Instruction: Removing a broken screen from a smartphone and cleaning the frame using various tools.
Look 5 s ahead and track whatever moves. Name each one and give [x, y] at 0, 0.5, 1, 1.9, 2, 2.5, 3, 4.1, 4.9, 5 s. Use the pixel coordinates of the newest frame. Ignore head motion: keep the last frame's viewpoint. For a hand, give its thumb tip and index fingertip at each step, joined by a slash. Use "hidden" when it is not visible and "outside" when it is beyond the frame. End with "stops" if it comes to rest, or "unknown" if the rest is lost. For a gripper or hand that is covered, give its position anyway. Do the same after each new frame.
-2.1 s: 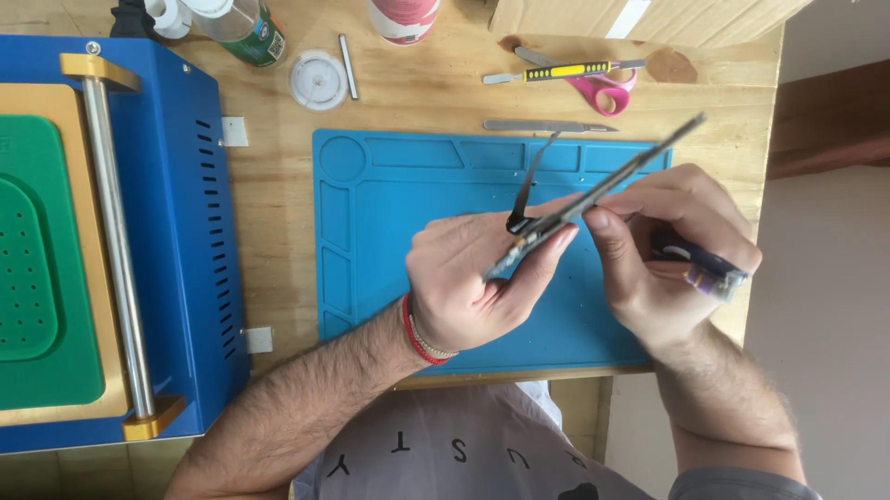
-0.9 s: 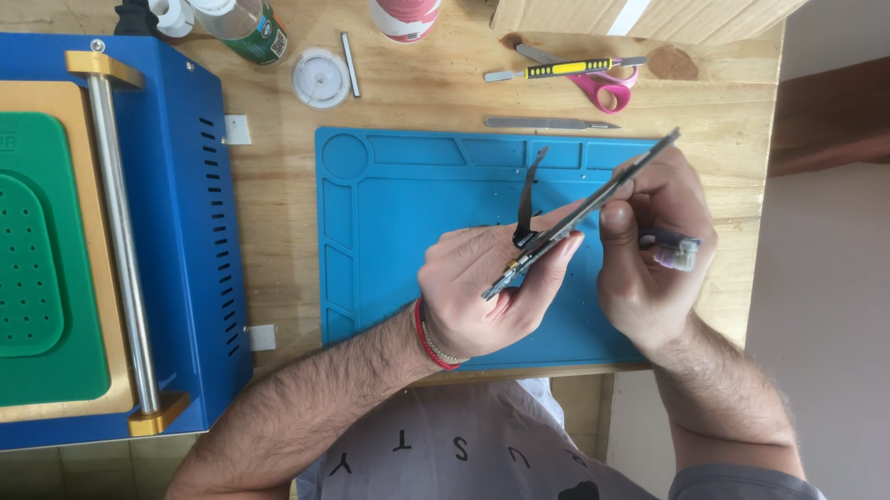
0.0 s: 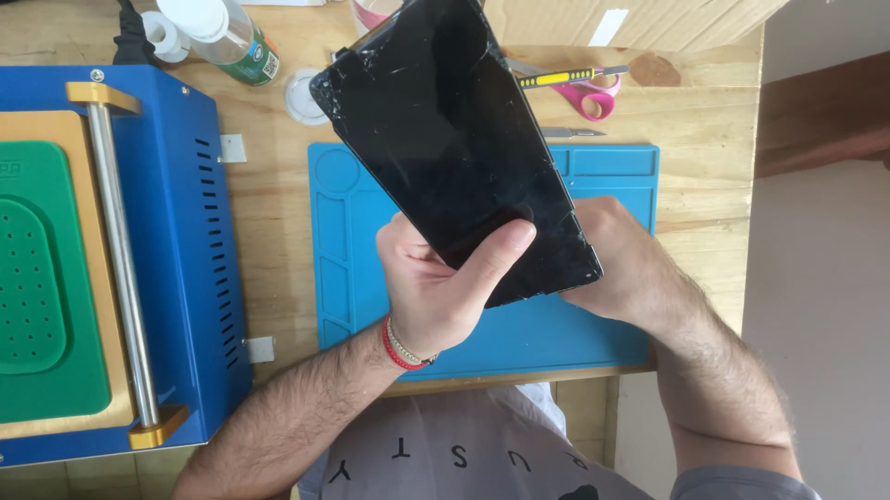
cracked smartphone screen: [456, 153] [467, 150] [471, 150] [568, 183] [561, 180] [422, 136] [451, 206] [449, 294] [546, 330] [540, 303]
purple and white toothbrush: [677, 195] [632, 215] [593, 232] [722, 230] [725, 230] [675, 240] [694, 241] [739, 228] [636, 214] [624, 213]
left hand: [524, 226]/[507, 231] [531, 226]/[508, 246] [535, 225]/[515, 244] [569, 243]/[569, 232] [567, 238]/[551, 248] [505, 197]/[483, 245] [559, 246]/[542, 210] [427, 295]/[550, 211] [542, 223]/[562, 233] [536, 209]/[560, 218]
right hand: [555, 242]/[576, 254] [557, 255]/[574, 262] [563, 228]/[586, 242] [614, 187]/[628, 199] [621, 184]/[627, 188] [558, 213]/[572, 204] [583, 199]/[592, 199] [653, 183]/[677, 177] [597, 187]/[557, 186] [626, 251]/[569, 255]

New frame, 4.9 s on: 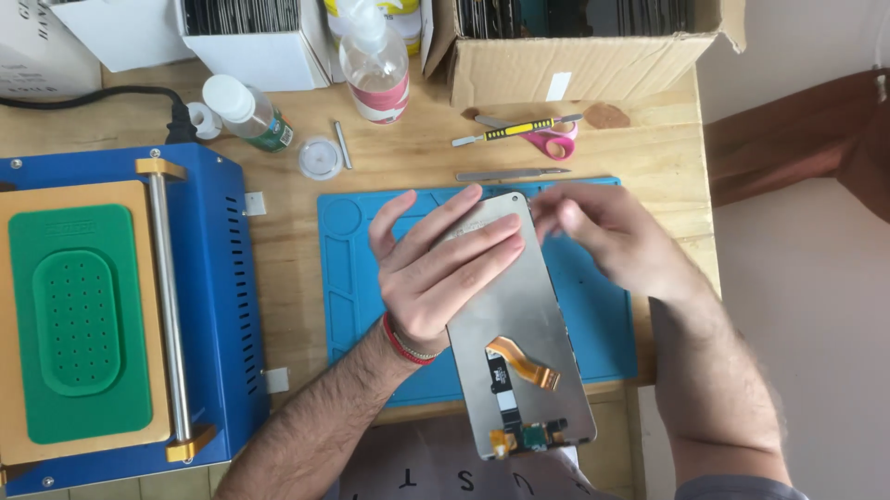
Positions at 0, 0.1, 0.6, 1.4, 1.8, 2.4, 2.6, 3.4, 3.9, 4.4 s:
cracked smartphone screen: [515, 326] [508, 305] [486, 232] [449, 244] [448, 238] [457, 233] [441, 227] [469, 228] [479, 231] [481, 231]
purple and white toothbrush: [553, 220] [548, 221] [553, 189] [520, 154] [501, 158] [497, 143] stops
metal scalpel: [512, 174] [512, 174] [512, 174] [512, 174] [512, 174] [512, 174] [512, 174] [562, 128] [627, 179] [635, 181]
left hand: [502, 239]/[520, 246] [497, 228]/[518, 234] [492, 200]/[489, 175] [428, 216]/[431, 224] [430, 208]/[430, 221] [446, 205]/[441, 203] [416, 200]/[423, 190] [487, 225]/[459, 180] [500, 229]/[473, 188] [501, 227]/[477, 191]
right hand: [553, 210]/[525, 214] [575, 257]/[538, 269] [534, 220]/[535, 208] [549, 170]/[542, 159] [517, 170]/[521, 169] [529, 166]/[535, 162] [532, 164]/[536, 166] [586, 147]/[584, 147] [591, 206]/[597, 197] [568, 214]/[587, 208]

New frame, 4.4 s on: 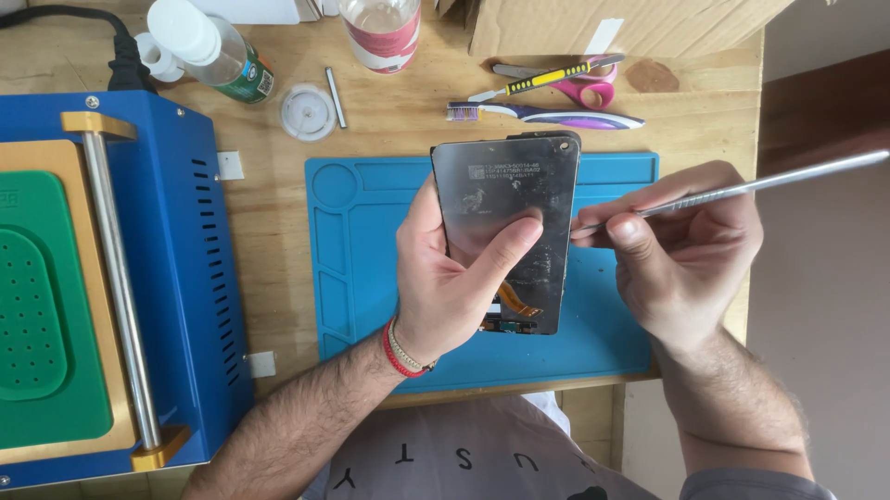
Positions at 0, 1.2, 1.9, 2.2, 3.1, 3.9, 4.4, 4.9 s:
cracked smartphone screen: [508, 229] [496, 220] [508, 225] [494, 217] [493, 217] [488, 217] [492, 218] [485, 212]
metal scalpel: [730, 192] [712, 189] [723, 196] [717, 201] [700, 216] [684, 222] [680, 218] [674, 226]
left hand: [534, 227]/[505, 177] [521, 209]/[490, 166] [530, 216]/[502, 173] [519, 207]/[488, 168] [514, 209]/[484, 165] [509, 204]/[478, 166] [515, 210]/[484, 172] [507, 202]/[477, 165]
right hand: [622, 218]/[640, 207] [599, 214]/[623, 207] [613, 218]/[640, 206] [600, 226]/[623, 213] [594, 233]/[624, 220] [596, 231]/[628, 216] [592, 230]/[625, 219] [586, 235]/[625, 224]

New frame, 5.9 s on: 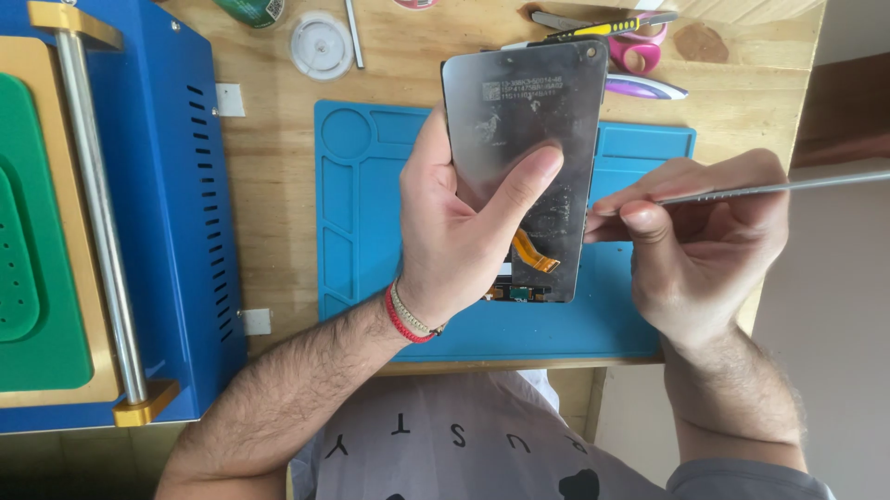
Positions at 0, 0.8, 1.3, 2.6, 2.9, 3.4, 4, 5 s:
cracked smartphone screen: [524, 171] [529, 173] [530, 176] [510, 160] stops
metal scalpel: [758, 190] [753, 193] [757, 201] [750, 211] [747, 210] [744, 203] [748, 200] [735, 203]
left hand: [552, 156]/[521, 112] [554, 160]/[523, 115] [557, 164]/[526, 117] [539, 148]/[507, 97] [533, 142]/[502, 100] [531, 145]/[492, 109] [537, 147]/[503, 100] [534, 147]/[499, 105]
right hand: [635, 201]/[678, 185] [639, 198]/[683, 186] [644, 202]/[687, 190] [626, 216]/[668, 204] [618, 222]/[666, 207] [612, 235]/[636, 221] [628, 216]/[668, 195] [614, 222]/[663, 203]

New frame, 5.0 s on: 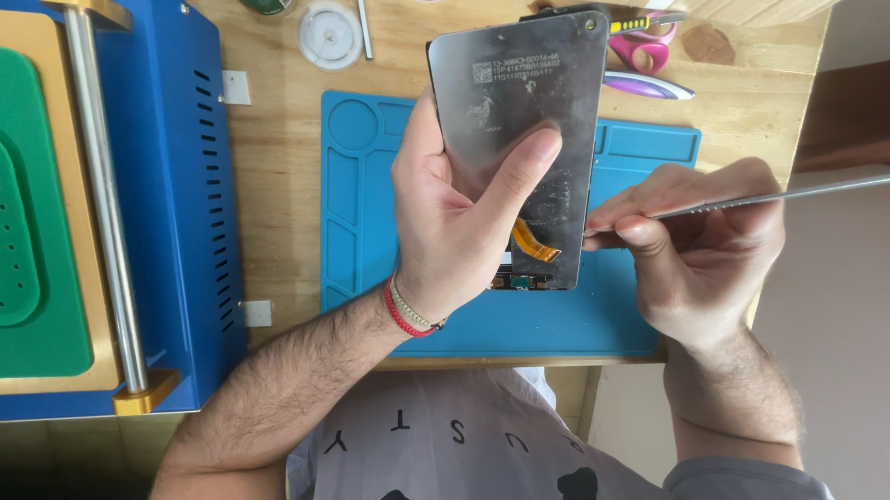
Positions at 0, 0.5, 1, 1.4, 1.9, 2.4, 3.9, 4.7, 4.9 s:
cracked smartphone screen: [519, 150] [519, 150] [529, 152] [525, 152] [531, 155] [538, 155] [527, 151] [507, 139] [518, 149]
metal scalpel: [748, 200] [743, 195] [740, 192] [746, 198] [742, 189] [754, 206] [758, 157] [726, 150] [694, 153]
left hand: [548, 140]/[513, 96] [547, 136]/[514, 90] [556, 140]/[523, 95] [554, 139]/[521, 91] [557, 143]/[525, 97] [568, 157]/[533, 100] [556, 132]/[526, 75] [529, 116]/[494, 67] [540, 121]/[513, 79]
right hand: [625, 217]/[674, 200] [617, 215]/[650, 203] [615, 221]/[637, 215] [625, 216]/[649, 202] [618, 222]/[644, 207] [622, 226]/[651, 211] [635, 227]/[694, 205] [618, 166]/[693, 196] [587, 181]/[672, 210]

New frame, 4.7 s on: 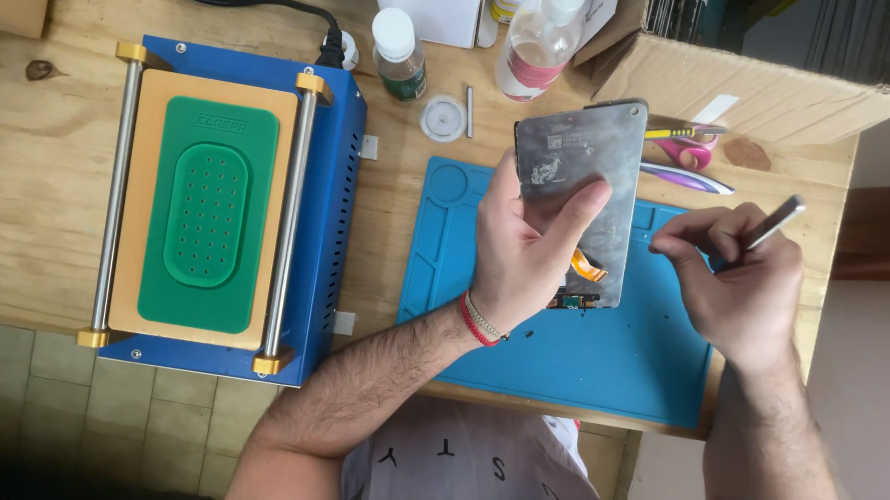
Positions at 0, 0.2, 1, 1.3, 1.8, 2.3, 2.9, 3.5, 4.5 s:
cracked smartphone screen: [581, 204] [588, 213] [589, 213] [593, 219] [589, 222] [591, 224] [572, 209] [584, 231] [572, 204]
metal scalpel: [755, 235] [728, 234] [806, 259] [787, 230] [768, 259] [812, 301] [761, 311] [751, 282] [721, 270]
left hand: [601, 190]/[576, 155] [608, 194]/[588, 165] [606, 197]/[585, 165] [610, 200]/[592, 159] [607, 202]/[592, 164] [608, 213]/[589, 166] [595, 214]/[561, 164] [598, 214]/[588, 167] [597, 205]/[564, 165]
right hand: [663, 239]/[727, 268] [636, 248]/[709, 278] [869, 237]/[805, 244] [768, 226]/[725, 225] [689, 272]/[696, 256] [699, 305]/[703, 299] [651, 306]/[657, 302] [716, 292]/[696, 290] [655, 270]/[653, 277]

